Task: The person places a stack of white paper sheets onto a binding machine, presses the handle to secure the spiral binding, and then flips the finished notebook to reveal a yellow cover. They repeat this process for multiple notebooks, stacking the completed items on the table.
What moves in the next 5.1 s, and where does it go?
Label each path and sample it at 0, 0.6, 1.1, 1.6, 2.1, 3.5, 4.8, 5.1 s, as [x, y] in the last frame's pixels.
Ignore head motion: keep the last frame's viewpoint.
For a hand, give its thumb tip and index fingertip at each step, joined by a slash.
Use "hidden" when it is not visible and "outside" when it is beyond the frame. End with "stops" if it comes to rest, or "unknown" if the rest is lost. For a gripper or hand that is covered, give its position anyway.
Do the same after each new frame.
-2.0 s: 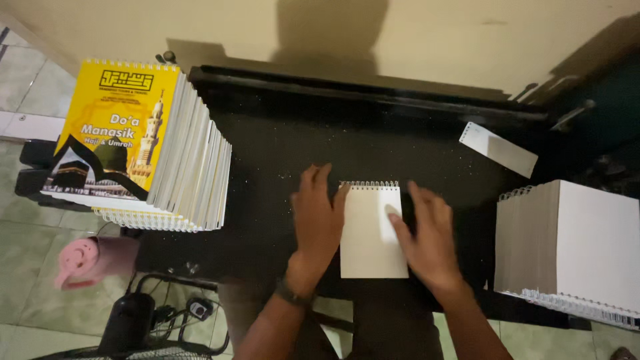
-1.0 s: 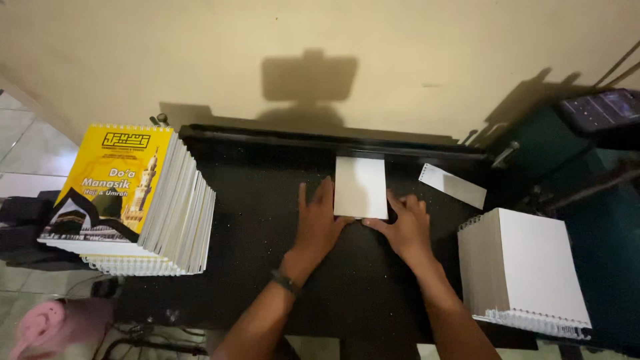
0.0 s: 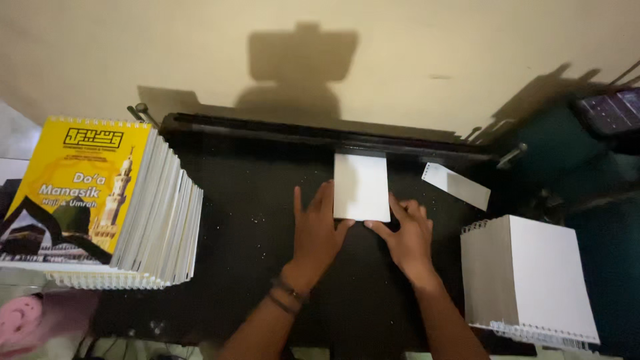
spiral notebook with yellow cover: [361, 186] [362, 188] [362, 189] [363, 190] [360, 232] [351, 243] [360, 215] [365, 256]
left hand: [353, 223]/[334, 182] [355, 221]/[334, 183] [356, 220]/[334, 183] [357, 222]/[333, 185] [341, 213]/[320, 199] [348, 295]/[312, 246] [350, 230]/[327, 210] [350, 275]/[333, 241]
right hand: [368, 225]/[389, 197] [369, 226]/[389, 197] [370, 224]/[390, 196] [371, 225]/[390, 197] [391, 211]/[393, 213] [377, 296]/[395, 252] [388, 227]/[390, 222] [382, 271]/[394, 241]

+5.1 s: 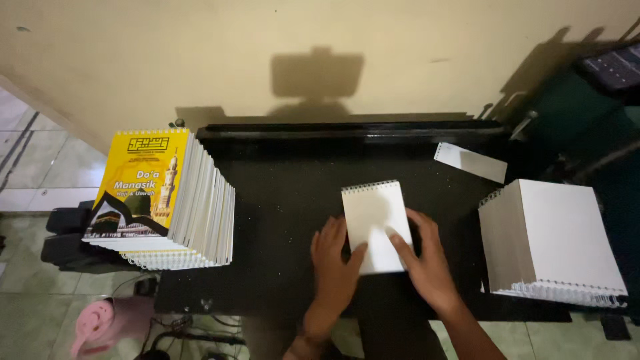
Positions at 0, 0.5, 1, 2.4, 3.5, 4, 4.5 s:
spiral notebook with yellow cover: [377, 227] [344, 260] [331, 276] [306, 283] [332, 264] [321, 274] outside
left hand: [365, 246]/[348, 219] [348, 306]/[342, 286] [345, 316]/[338, 295] [303, 309]/[293, 285] [318, 278]/[303, 259] [302, 288]/[304, 281] [248, 314]/[246, 296]
right hand: [395, 240]/[406, 215] [363, 314]/[365, 249] [356, 301]/[354, 257] [439, 211]/[422, 198] [375, 265]/[371, 254] [368, 264]/[361, 236] [301, 292]/[271, 278]

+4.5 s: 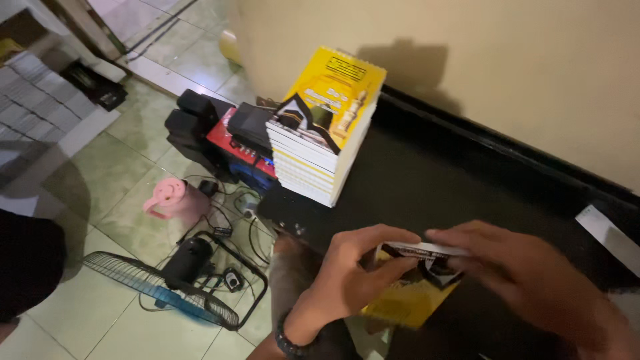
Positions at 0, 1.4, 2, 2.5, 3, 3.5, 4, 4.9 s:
spiral notebook with yellow cover: [415, 280] [325, 89] [332, 83] stops
spiral notebook with yellow cover: hidden hidden hidden outside outside [524, 318] [439, 291] [449, 293]
left hand: [413, 258]/[417, 241] [286, 133]/[272, 113] [308, 192]/[302, 182] [438, 280]/[446, 266] [430, 279]/[439, 264] [497, 338]/[500, 289] [446, 290]/[443, 273] [450, 294]/[443, 273]
right hand: [456, 266]/[427, 239] [357, 63]/[365, 56] [435, 122]/[436, 108] outside outside outside [480, 301]/[474, 291] [504, 315]/[490, 290]

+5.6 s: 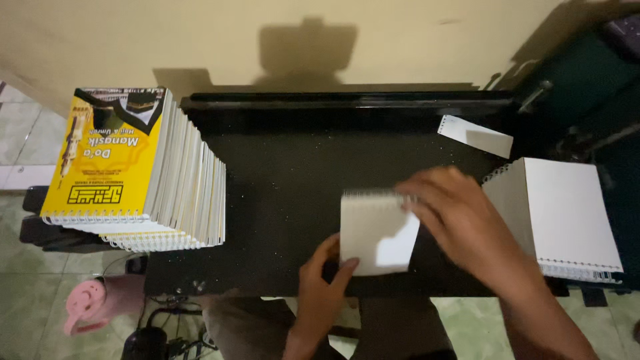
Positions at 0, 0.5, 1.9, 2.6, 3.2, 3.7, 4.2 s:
spiral notebook with yellow cover: [378, 233] [372, 214] [378, 146] stops
left hand: [354, 258]/[346, 234] [368, 257]/[336, 222] [367, 174]/[347, 144] [373, 177]/[350, 140] [370, 179]/[352, 144] [372, 179]/[353, 145] [372, 180]/[350, 151]
right hand: [406, 209]/[397, 186] [405, 243]/[411, 215] [389, 179]/[406, 153] [392, 182]/[405, 151] [390, 184]/[403, 156] stops

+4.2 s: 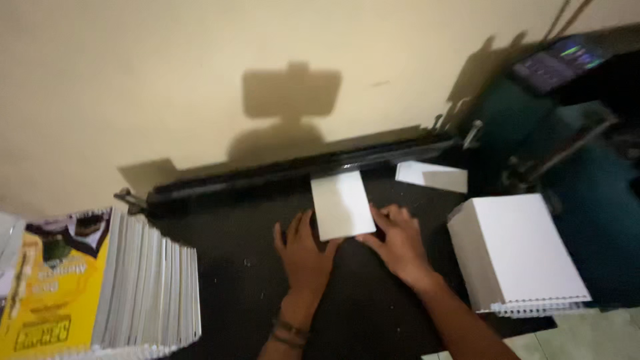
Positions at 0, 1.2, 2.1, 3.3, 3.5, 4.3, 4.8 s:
spiral notebook with yellow cover: [342, 205] [355, 274] [360, 292] [361, 242] [353, 208] [351, 220] [372, 290]
left hand: [339, 239]/[313, 214] [328, 281]/[323, 263] [341, 310]/[334, 297] [362, 285]/[330, 244] [353, 244]/[322, 207] [355, 263]/[318, 231] [316, 331]/[292, 291]
right hand: [361, 238]/[367, 208] [381, 268]/[388, 249] [381, 290]/[372, 276] [380, 285]/[387, 230] [367, 243]/[381, 205] [378, 241]/[383, 224] [391, 298]/[390, 276]

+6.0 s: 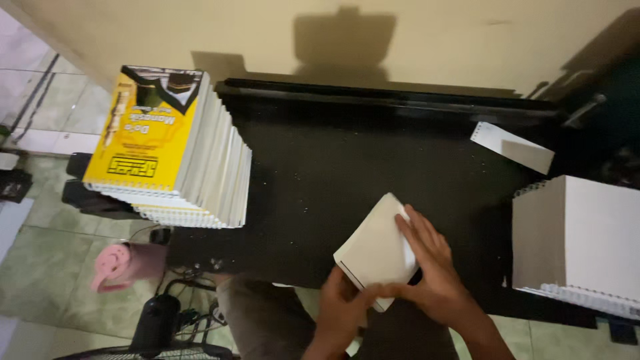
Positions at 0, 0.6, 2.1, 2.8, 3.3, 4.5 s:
spiral notebook with yellow cover: [378, 250] [342, 236] [372, 251] [347, 276] hidden [147, 127]
left hand: [381, 281]/[366, 251] [326, 274]/[312, 238] [343, 261]/[332, 252] [322, 263]/[319, 230] [69, 232]/[39, 218] [119, 198]/[85, 181]
right hand: [382, 288]/[402, 215] [483, 220]/[479, 213] [400, 250]/[396, 234] [377, 258]/[343, 215] unknown

